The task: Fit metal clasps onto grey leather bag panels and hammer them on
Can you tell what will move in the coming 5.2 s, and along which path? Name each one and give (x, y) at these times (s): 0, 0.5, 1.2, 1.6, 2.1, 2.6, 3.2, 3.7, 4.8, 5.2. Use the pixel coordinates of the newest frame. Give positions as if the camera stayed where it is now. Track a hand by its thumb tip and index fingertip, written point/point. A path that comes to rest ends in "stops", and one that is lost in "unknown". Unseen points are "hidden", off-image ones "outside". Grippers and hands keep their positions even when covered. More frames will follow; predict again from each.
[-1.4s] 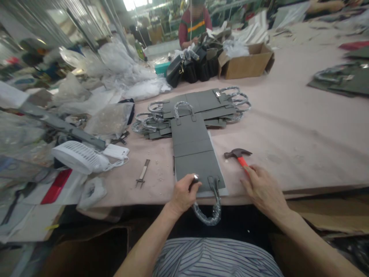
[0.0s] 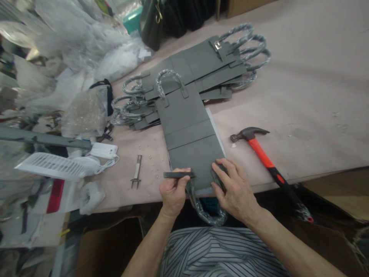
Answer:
claw hammer with red and black handle: (269, 165) (269, 165) (269, 165) (269, 165) (269, 165) (269, 165) (269, 165) (269, 165) (322, 170) outside
flat dark metal chisel punch: (178, 175) (191, 179) (195, 184) (198, 185) (200, 182) (201, 186) (200, 184) (199, 178) stops
left hand: (187, 175)/(187, 172) (197, 179)/(198, 177) (199, 180)/(202, 179) (201, 181)/(203, 179) (202, 178)/(204, 176) (202, 181)/(204, 178) (202, 180)/(204, 177) (201, 177)/(204, 174) stops
right hand: (216, 181)/(212, 165) (216, 181)/(212, 165) (215, 181)/(212, 165) (216, 181)/(212, 165) (216, 181)/(212, 165) (216, 181)/(212, 165) (216, 181)/(213, 165) (215, 182)/(212, 166) (314, 220)/(304, 215) unknown

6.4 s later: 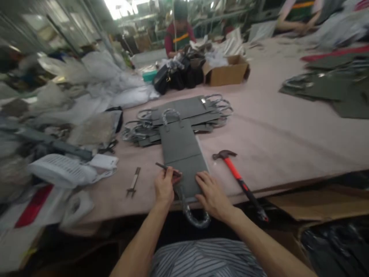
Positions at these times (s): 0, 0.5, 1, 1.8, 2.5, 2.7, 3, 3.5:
flat dark metal chisel punch: (167, 168) (151, 175) stops
thin round metal punch: hidden (161, 173) (161, 173) (161, 173) (155, 171) (173, 172) (182, 178) (185, 181)
left hand: (171, 169)/(173, 174) (150, 179)/(149, 177) (139, 177)/(137, 176) (158, 173)/(158, 172) (156, 169)/(157, 171) (175, 170)/(171, 169) (183, 176)/(183, 179) (184, 181)/(187, 182)

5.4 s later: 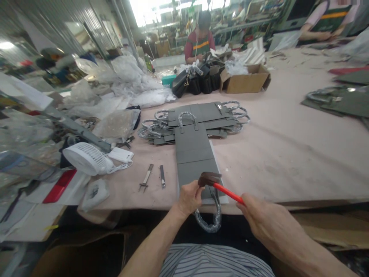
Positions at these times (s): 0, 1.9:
claw hammer with red and black handle: (242, 201) (256, 186)
thin round metal punch: (199, 189) (152, 169)
left hand: (201, 186)/(204, 186) (154, 172)/(152, 172)
right hand: (244, 198)/(251, 211) (219, 202)/(224, 188)

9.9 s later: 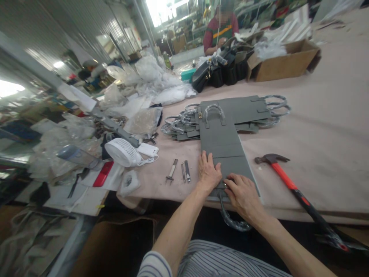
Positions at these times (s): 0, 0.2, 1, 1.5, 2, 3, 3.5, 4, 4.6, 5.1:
two-pronged metal punch: (172, 171) (172, 171) (172, 171) (172, 171) (175, 168) (195, 171) (195, 166) (199, 165) (209, 166) (210, 168)
left hand: (218, 164)/(210, 153) (216, 164)/(210, 153) (179, 168)/(179, 170) (184, 167)/(182, 170) (173, 174)/(171, 173) (202, 181)/(201, 178) (202, 183)/(202, 181) (205, 183)/(205, 182) (213, 183)/(212, 182) (209, 182)/(208, 182)

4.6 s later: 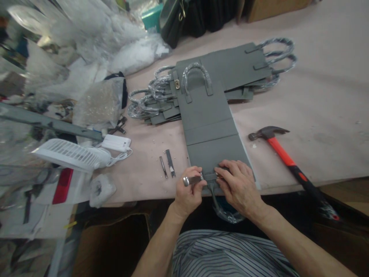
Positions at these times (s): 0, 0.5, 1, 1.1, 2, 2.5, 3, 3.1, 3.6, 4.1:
claw hammer with red and black handle: (290, 165) (290, 165) (290, 165) (290, 165) (289, 169) (365, 225) (302, 248) (332, 251) (337, 183) (306, 176)
two-pronged metal punch: (194, 179) (186, 177) (192, 180) (194, 181) (200, 180) (202, 179) (200, 182) (200, 181) stops
right hand: (220, 178)/(214, 171) (220, 178)/(215, 171) (219, 178)/(215, 172) (220, 178)/(215, 172) (286, 179)/(291, 179) (345, 249)/(328, 235) outside/(329, 265) outside/(344, 272) (330, 191)/(333, 207) (255, 178)/(251, 165)

